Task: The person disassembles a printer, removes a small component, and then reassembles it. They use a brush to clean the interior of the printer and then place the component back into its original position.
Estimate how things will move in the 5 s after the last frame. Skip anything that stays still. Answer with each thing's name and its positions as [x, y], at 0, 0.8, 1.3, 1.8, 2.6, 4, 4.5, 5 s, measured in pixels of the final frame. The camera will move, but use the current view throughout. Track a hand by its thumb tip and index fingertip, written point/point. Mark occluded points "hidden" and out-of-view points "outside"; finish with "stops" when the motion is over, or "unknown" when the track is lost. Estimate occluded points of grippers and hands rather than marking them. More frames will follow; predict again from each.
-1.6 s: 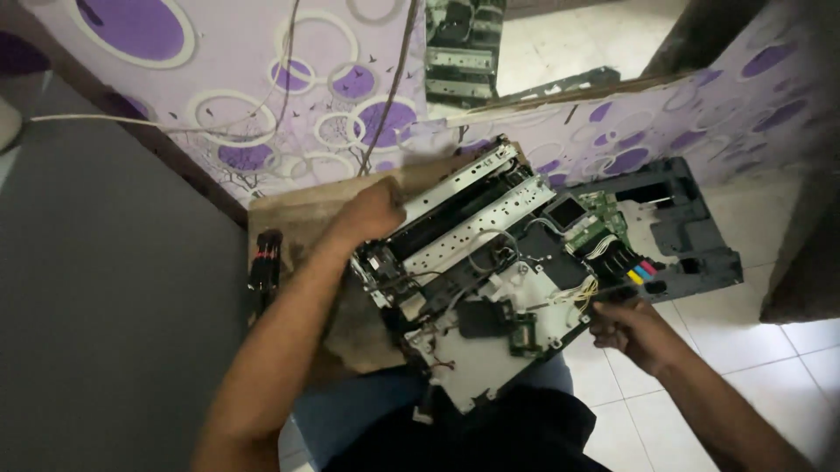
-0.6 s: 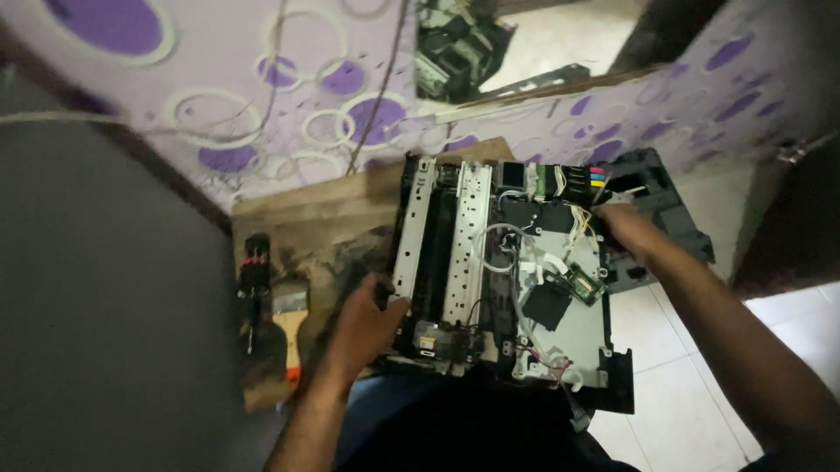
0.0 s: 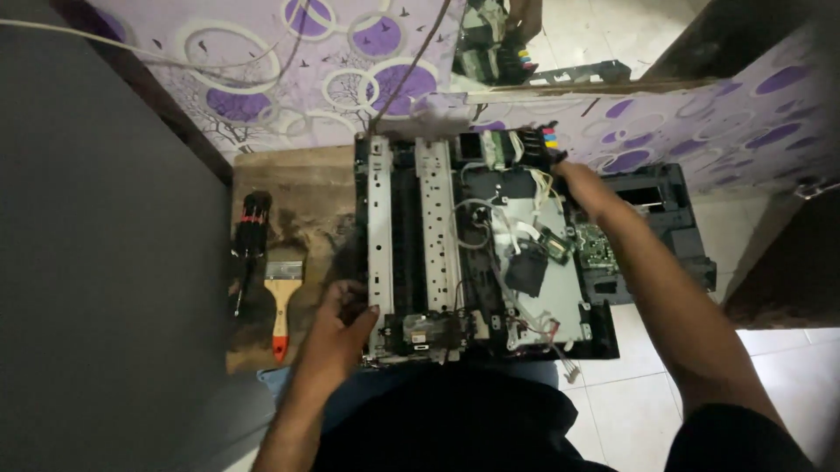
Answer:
left hand: [374, 307]/[370, 296] [391, 349]/[390, 290] [384, 351]/[393, 293] [371, 337]/[392, 299] [395, 364]/[404, 302] [382, 341]/[367, 316] [389, 333]/[381, 325] [389, 318]/[382, 324]
right hand: [558, 162]/[550, 182] [508, 325]/[502, 298] [466, 353]/[444, 338] [441, 380]/[443, 380] [490, 340]/[477, 326] [486, 344]/[475, 332] [487, 346]/[473, 332] [483, 345]/[471, 326]

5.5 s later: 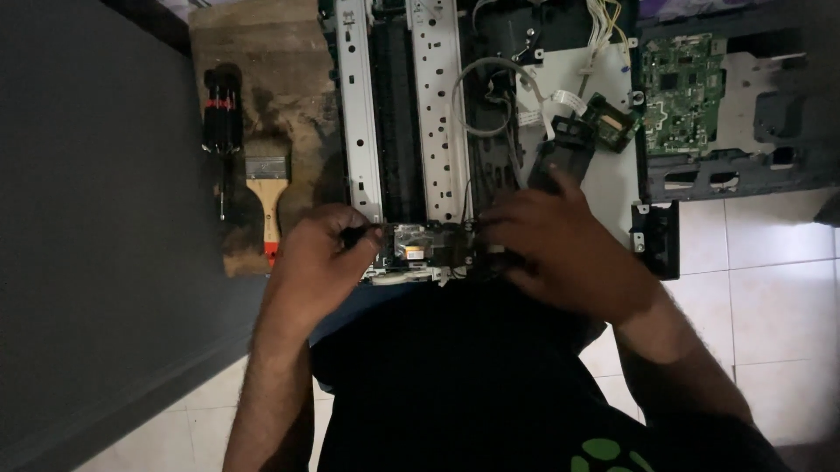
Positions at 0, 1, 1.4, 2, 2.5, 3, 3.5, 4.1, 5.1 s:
left hand: [379, 229]/[375, 247] [377, 240]/[369, 245] [374, 241]/[376, 238] [375, 240]/[370, 241] [369, 285]/[369, 232] [368, 283]/[371, 241] [373, 291]/[375, 241] [370, 289]/[373, 237] [366, 267]/[374, 212]
right hand: [513, 279]/[482, 243] [493, 276]/[479, 238] [503, 278]/[485, 243] [498, 275]/[482, 241] [506, 282]/[486, 237] [504, 283]/[483, 238] [500, 281]/[484, 240] [500, 282]/[481, 239] [505, 268]/[485, 218]

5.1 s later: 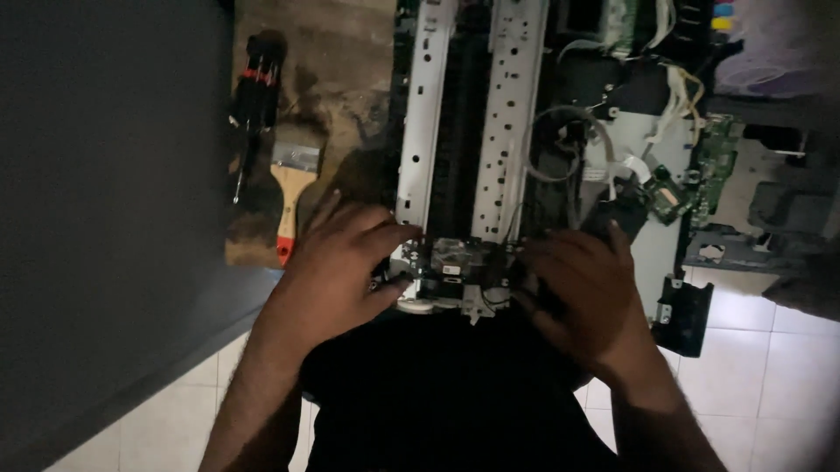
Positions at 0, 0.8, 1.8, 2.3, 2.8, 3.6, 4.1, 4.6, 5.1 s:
thin black drive belt: [514, 218] [514, 218] [501, 234] [499, 235] [499, 234] [500, 233] [505, 229] [524, 226] [524, 227]
left hand: [397, 286]/[419, 232] [461, 296]/[466, 264] [494, 286]/[471, 268] [485, 283]/[469, 260] [489, 287]/[477, 266] [484, 276]/[479, 255] [482, 306]/[478, 288] [476, 375]/[489, 347] [475, 335]/[481, 308]
right hand: [532, 310]/[524, 257] [579, 318]/[573, 285] [519, 239]/[499, 222] [518, 236]/[498, 227] [513, 252]/[489, 234] [517, 240]/[497, 220] [516, 229]/[499, 208] [537, 189]/[545, 181] [569, 164]/[565, 151]

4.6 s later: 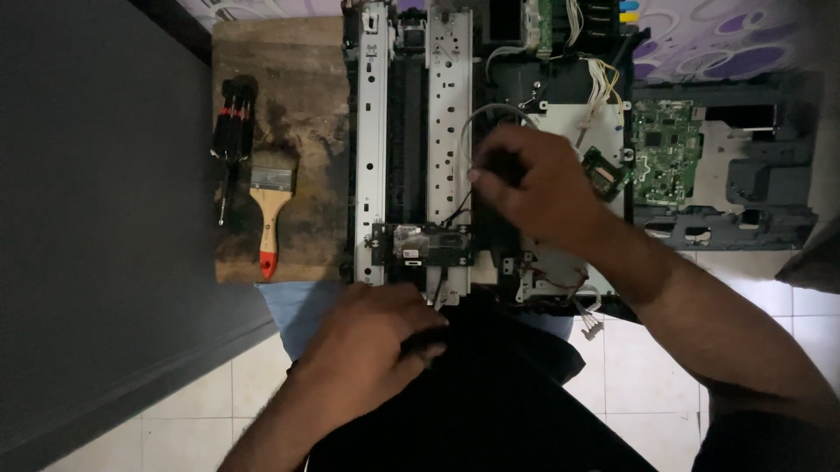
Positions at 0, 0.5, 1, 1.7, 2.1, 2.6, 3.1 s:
thin black drive belt: [459, 208] [462, 210] [460, 203] [459, 196] [467, 199] [460, 189] [452, 184]
left hand: [435, 353]/[446, 326] [426, 312]/[430, 288] [442, 299]/[434, 224] [438, 344]/[421, 324] [449, 326]/[447, 333] [449, 317]/[435, 346] [443, 325]/[443, 328]
right hand: [473, 177]/[479, 168] [491, 150]/[489, 139] [493, 153]/[481, 140] [522, 147]/[510, 65] [529, 122]/[513, 78] [465, 78]/[451, 51] [464, 84]/[479, 95]

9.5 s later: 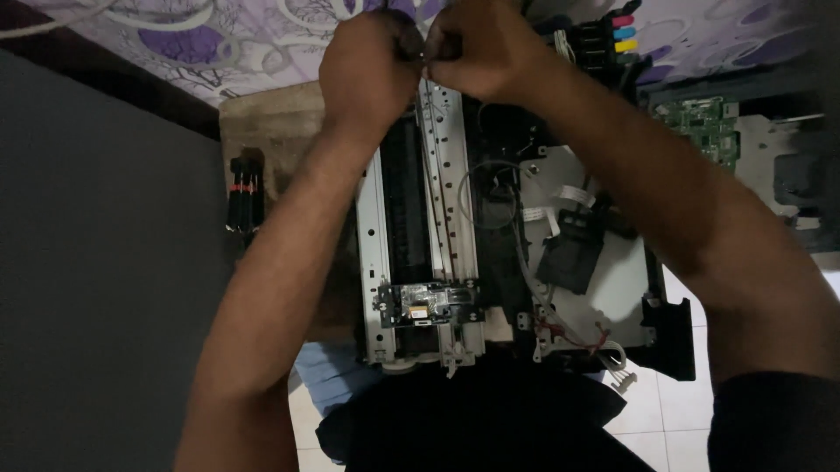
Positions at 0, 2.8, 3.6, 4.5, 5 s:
thin black drive belt: [438, 210] [450, 192] stops
left hand: [406, 62]/[416, 59] [457, 363]/[459, 261] [461, 362]/[454, 280] [463, 353]/[443, 275] [464, 353]/[446, 272]
right hand: [431, 72]/[434, 68] [437, 72]/[438, 58] [433, 74]/[439, 59] [431, 69]/[435, 43] unknown

